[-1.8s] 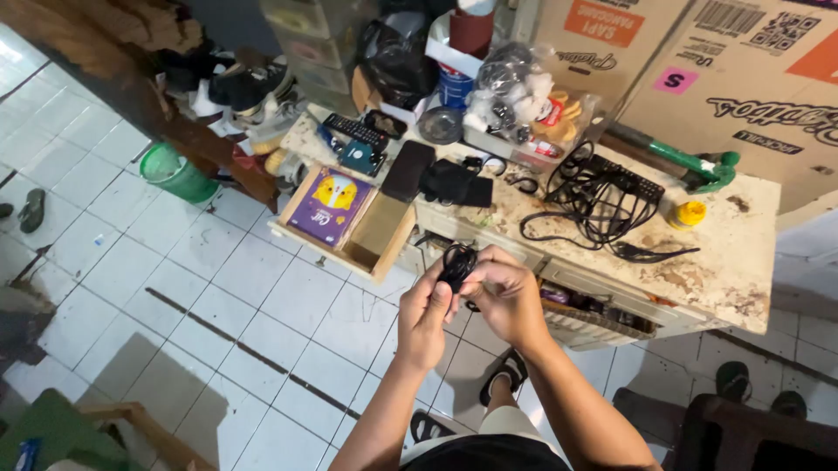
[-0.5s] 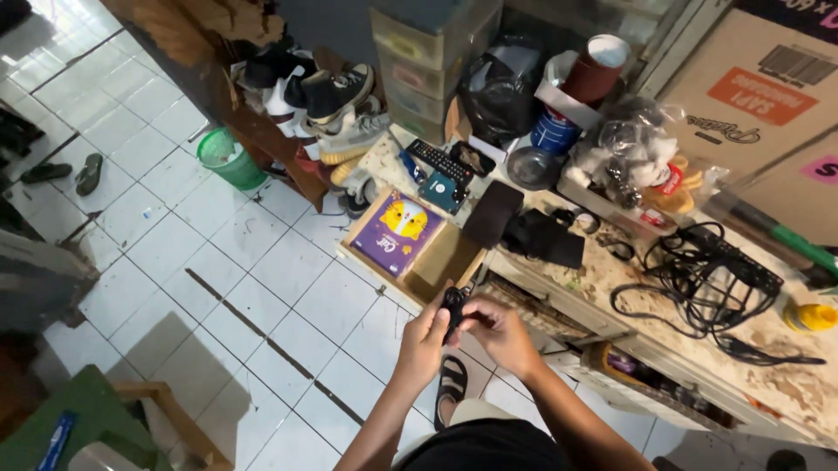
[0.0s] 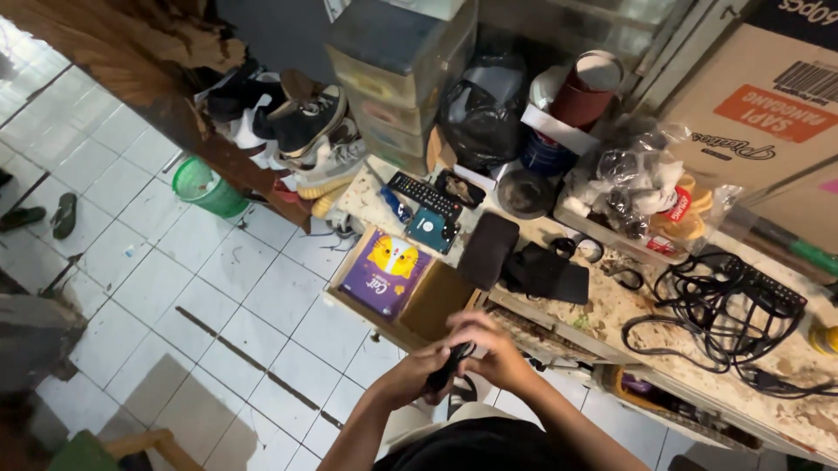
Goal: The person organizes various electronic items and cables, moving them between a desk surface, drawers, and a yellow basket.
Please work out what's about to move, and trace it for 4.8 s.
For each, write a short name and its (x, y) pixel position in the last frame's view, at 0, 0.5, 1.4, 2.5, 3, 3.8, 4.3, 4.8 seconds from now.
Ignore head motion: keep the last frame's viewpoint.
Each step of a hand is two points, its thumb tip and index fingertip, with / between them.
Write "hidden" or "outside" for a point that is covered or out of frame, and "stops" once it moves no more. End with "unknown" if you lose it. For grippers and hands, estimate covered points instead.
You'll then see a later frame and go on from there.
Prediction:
small coiled black cable: (448, 366) (432, 320) hidden hidden hidden hidden hidden hidden
dark brown zippered case: (488, 249) (488, 249) (488, 249) (492, 262) (478, 283) (401, 316) (370, 307) (366, 304)
left hand: (448, 344)/(461, 365) (422, 297)/(427, 311) (411, 308)/(418, 268) (471, 285)/(475, 299) (458, 308)/(452, 318) (386, 301)/(384, 283) (350, 314)/(366, 279) (341, 307)/(362, 275)
right hand: (456, 369)/(453, 344) (441, 314)/(444, 310) (469, 257)/(477, 258) (496, 307)/(503, 301) (479, 314)/(488, 315) (425, 333)/(431, 320) (392, 299)/(401, 294) (388, 303)/(405, 300)

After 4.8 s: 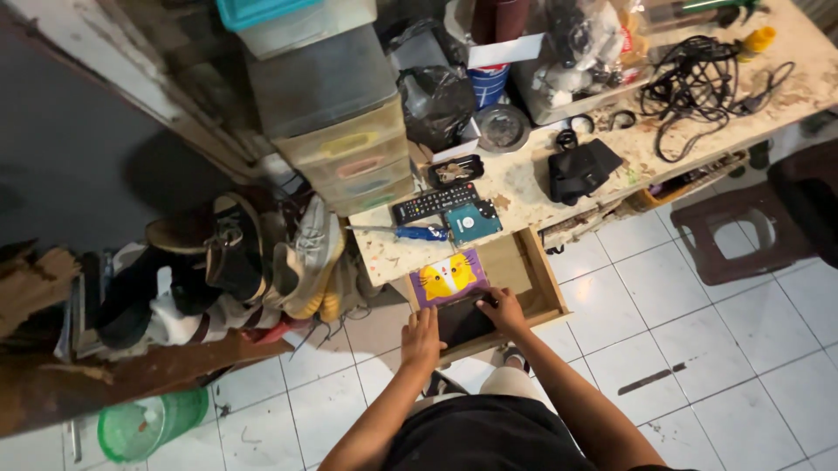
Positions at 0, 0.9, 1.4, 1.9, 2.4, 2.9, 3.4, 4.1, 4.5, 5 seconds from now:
hard drive with teal circuit board: (471, 221) (471, 221) (471, 221) (480, 226) (489, 233) (480, 293) (432, 285) (434, 284) (440, 290) (441, 297)
left hand: (444, 345)/(432, 305) (438, 331)/(434, 307) (472, 301)/(462, 267) (476, 252)/(465, 218) (482, 259)/(477, 223) (477, 317)/(467, 283) (422, 299)/(422, 276) (425, 286)/(421, 277) (422, 297)/(422, 279) (434, 313)/(426, 283)
right hand: (476, 301)/(482, 286) (478, 314)/(485, 286) (497, 267)/(494, 263) (500, 238)/(495, 201) (515, 248)/(514, 216) (502, 304)/(499, 266) (443, 301)/(422, 266) (446, 297)/(418, 261) (459, 293)/(434, 266) (457, 304)/(443, 289)

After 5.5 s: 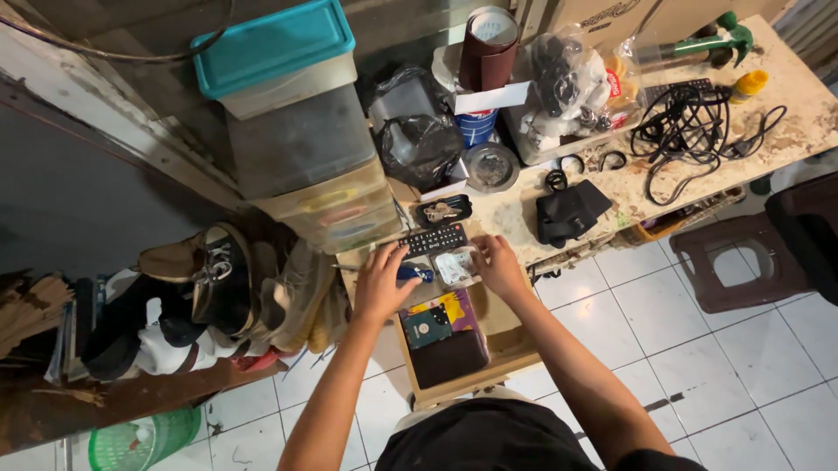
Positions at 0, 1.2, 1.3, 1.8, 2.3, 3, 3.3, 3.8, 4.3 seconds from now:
black remote control: (432, 241) (494, 281) (512, 299) (520, 320) (496, 321) (494, 322) (496, 324) (496, 315) (496, 315)
left hand: (418, 278)/(404, 246) (482, 316)/(467, 282) (500, 332)/(485, 298) (492, 367)/(482, 335) (475, 367)/(464, 334) (473, 365)/(463, 331) (478, 364)/(465, 328) (454, 291)/(459, 256) (465, 291)/(459, 256)
right hand: (473, 254)/(475, 243) (508, 277)/(518, 262) (519, 298)/(534, 274) (514, 308)/(528, 283) (485, 313)/(500, 278) (497, 308)/(500, 298) (495, 331)/(490, 315) (484, 288)/(473, 252) (482, 284)/(475, 249)

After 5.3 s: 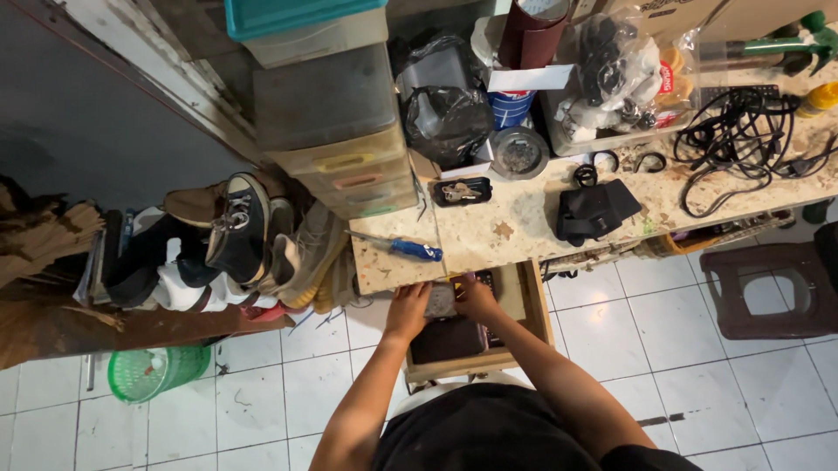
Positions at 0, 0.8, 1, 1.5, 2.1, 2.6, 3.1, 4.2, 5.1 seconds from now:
small black tray with metal bits: (461, 191) (461, 191) (461, 191) (461, 191) (469, 186) (511, 266) (520, 307) (526, 311) hidden
left hand: (428, 316)/(431, 282) (414, 307)/(421, 288) (426, 319)/(431, 302) (458, 229)/(459, 197) (445, 187)/(445, 173) (483, 257)/(495, 243) (507, 294)/(513, 292) (521, 310)/(525, 298) (580, 214)/(559, 202)
right hand: (451, 302)/(449, 278) (446, 303)/(441, 275) (449, 317)/(447, 297) (484, 219)/(486, 190) (479, 203)/(482, 169) (511, 285)/(519, 248) (527, 327)/(536, 301) (536, 318)/(540, 301) (600, 218)/(605, 209)

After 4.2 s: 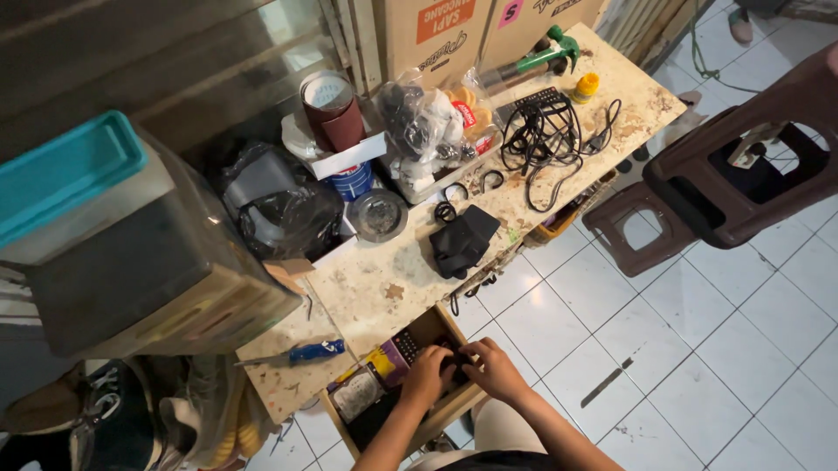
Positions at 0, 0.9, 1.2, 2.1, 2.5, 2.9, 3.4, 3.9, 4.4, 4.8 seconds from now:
black fabric pouch: (456, 247) (459, 255) (468, 293) (412, 345) (418, 340) (425, 334) hidden hidden hidden hidden
flat black rectangular box: (482, 225) (482, 225) (482, 225) (482, 225) (482, 225) (482, 225) (482, 225) (469, 236) (471, 238) (476, 256)
left hand: (452, 365)/(450, 352) (455, 258)/(434, 255) (469, 301)/(455, 290) (394, 320)/(380, 318) (401, 287)/(391, 283) (410, 294)/(403, 290) (450, 339)/(439, 331) (468, 273)/(440, 248) (468, 275)/(438, 246) (472, 290)/(448, 260)
right hand: (466, 368)/(463, 350) (474, 252)/(475, 241) (482, 297)/(467, 280) (399, 308)/(401, 294) (410, 325)/(407, 306) (424, 344)/(417, 328) (468, 324)/(456, 316) (491, 237)/(471, 218) (494, 241)/(463, 221) (494, 261)/(465, 235)

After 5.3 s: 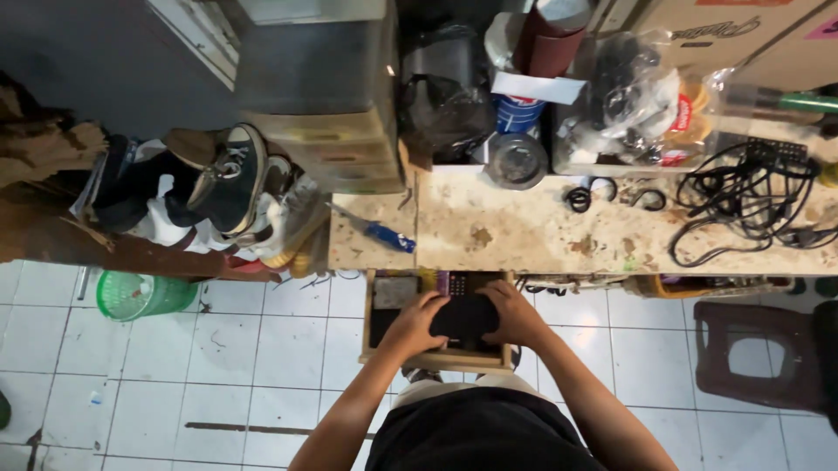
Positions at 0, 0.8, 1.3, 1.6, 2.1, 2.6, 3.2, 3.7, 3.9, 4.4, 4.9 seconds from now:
flat black rectangular box: (463, 318) (388, 292) (406, 284) stops
long black power cord: (740, 199) (740, 199) (740, 199) (740, 199) (740, 199) (733, 191) outside outside outside outside outside
left hand: (444, 341)/(446, 297) (368, 307)/(361, 274) (428, 315)/(429, 297) (563, 341)/(570, 330) (750, 353)/(752, 346) (804, 255)/(806, 249) outside outside outside outside outside
right hand: (485, 340)/(479, 291) (411, 290)/(403, 261) (451, 326)/(449, 301) (586, 349)/(588, 327) (824, 321)/(832, 304) outside outside outside outside outside outside

